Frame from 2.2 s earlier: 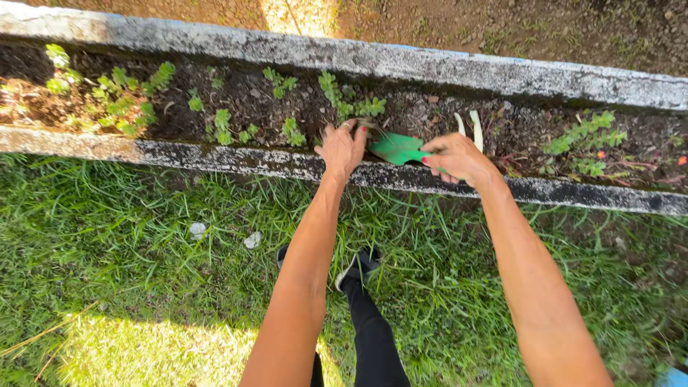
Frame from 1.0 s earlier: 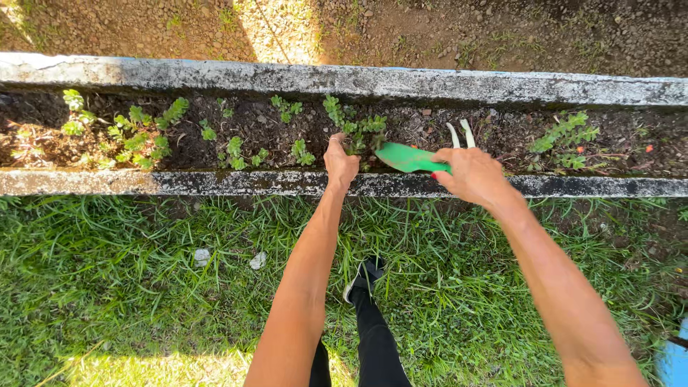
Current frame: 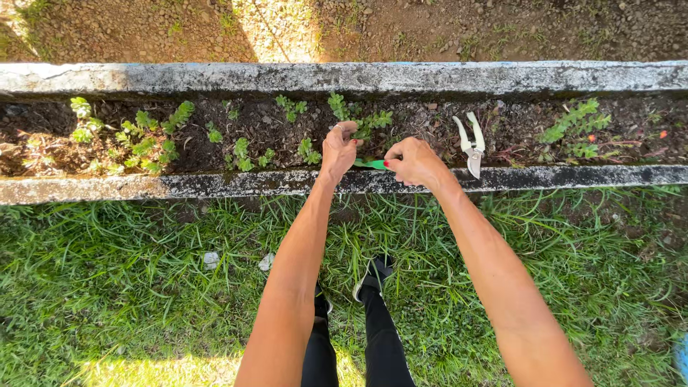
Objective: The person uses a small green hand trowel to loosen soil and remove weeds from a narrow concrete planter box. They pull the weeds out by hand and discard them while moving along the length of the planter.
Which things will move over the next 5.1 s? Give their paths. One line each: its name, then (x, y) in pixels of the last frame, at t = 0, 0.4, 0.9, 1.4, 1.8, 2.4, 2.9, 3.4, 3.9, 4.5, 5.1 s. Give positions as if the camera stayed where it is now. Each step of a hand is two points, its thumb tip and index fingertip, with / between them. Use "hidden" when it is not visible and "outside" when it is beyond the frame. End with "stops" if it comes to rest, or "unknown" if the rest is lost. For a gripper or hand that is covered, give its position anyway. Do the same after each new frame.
green hand trowel: (375, 164) (401, 168) (402, 127) (393, 132) (376, 115) (387, 126) (399, 137) (467, 140) (463, 152) (436, 160) (470, 119)
left hand: (349, 139)/(351, 123) (329, 138)/(325, 125) (341, 132)/(325, 109) (345, 140)/(335, 109) (340, 141)/(319, 108) (332, 144)/(320, 124) (349, 147)/(334, 124) (396, 136)/(388, 126) (399, 139)/(383, 126) (401, 139)/(388, 117) (403, 141)/(383, 114)
right hand: (389, 161)/(388, 161) (443, 192)/(436, 166) (431, 156)/(424, 139) (425, 154)/(421, 139) (406, 127)/(404, 120) (429, 142)/(423, 123) (437, 161)/(432, 150) (496, 174)/(491, 155) (487, 163)/(480, 153) (452, 192)/(449, 171) (505, 139)/(498, 135)

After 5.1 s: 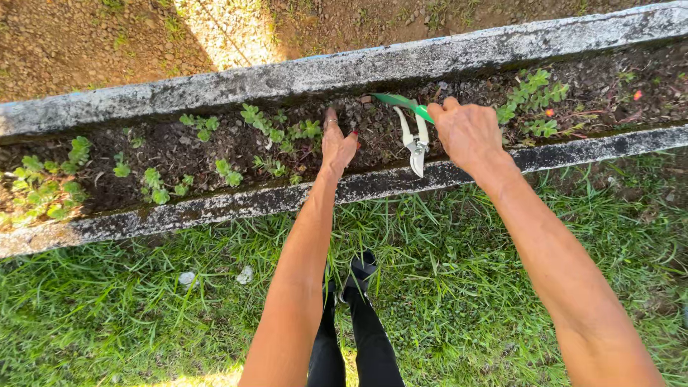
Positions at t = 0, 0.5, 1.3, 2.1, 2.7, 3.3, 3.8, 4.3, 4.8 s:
green hand trowel: (406, 103) (389, 116) (406, 116) (447, 96) (455, 105) (420, 120) (420, 118) (432, 134) (423, 134)
white pruning shears: (415, 142) (415, 142) (415, 142) (448, 131) (485, 121) stops
left hand: (354, 133)/(330, 107) (353, 139)/(339, 114) (351, 147)/(339, 130) (420, 129)/(408, 126) (446, 139)/(447, 140) (361, 131)/(351, 102) (374, 122)/(364, 105) (349, 144)/(338, 146) (364, 150)/(346, 143)
right hand: (445, 120)/(439, 116) (429, 143)/(420, 126) (431, 134)/(433, 127) (483, 112)/(472, 94) (490, 126)/(483, 104) (445, 137)/(439, 123) (446, 151)/(439, 129) (463, 141)/(457, 129) (452, 141)/(444, 133)

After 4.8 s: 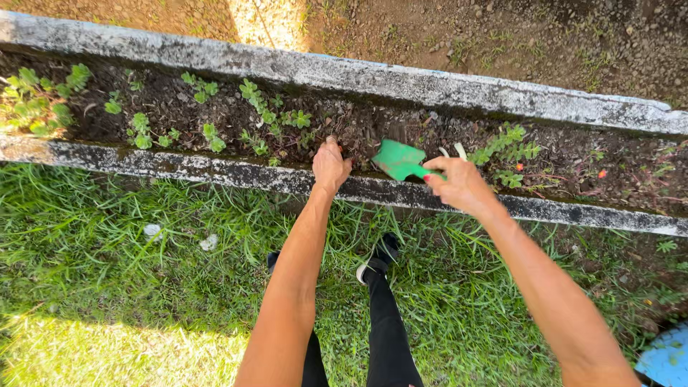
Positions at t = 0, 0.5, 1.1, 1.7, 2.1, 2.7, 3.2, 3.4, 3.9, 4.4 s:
green hand trowel: (404, 162) (407, 165) (401, 166) (389, 174) (369, 175) (359, 164) (383, 123) (369, 112) (355, 114) (369, 113)
left hand: (350, 160)/(335, 147) (343, 159)/(332, 152) (342, 154)/(334, 150) (332, 157)/(329, 157) (328, 153)/(330, 147) (329, 153)/(325, 128) (326, 133)/(317, 112) (329, 138)/(311, 109) (335, 139)/(315, 106) (324, 137)/(317, 111)
right hand: (428, 177)/(424, 167) (427, 158)/(422, 164) (427, 183)/(418, 164) (414, 182)/(409, 170) (395, 195)/(391, 180) (379, 186)/(377, 171) (438, 156)/(413, 133) (413, 144)/(391, 116) (396, 144)/(376, 117) (419, 146)/(391, 118)

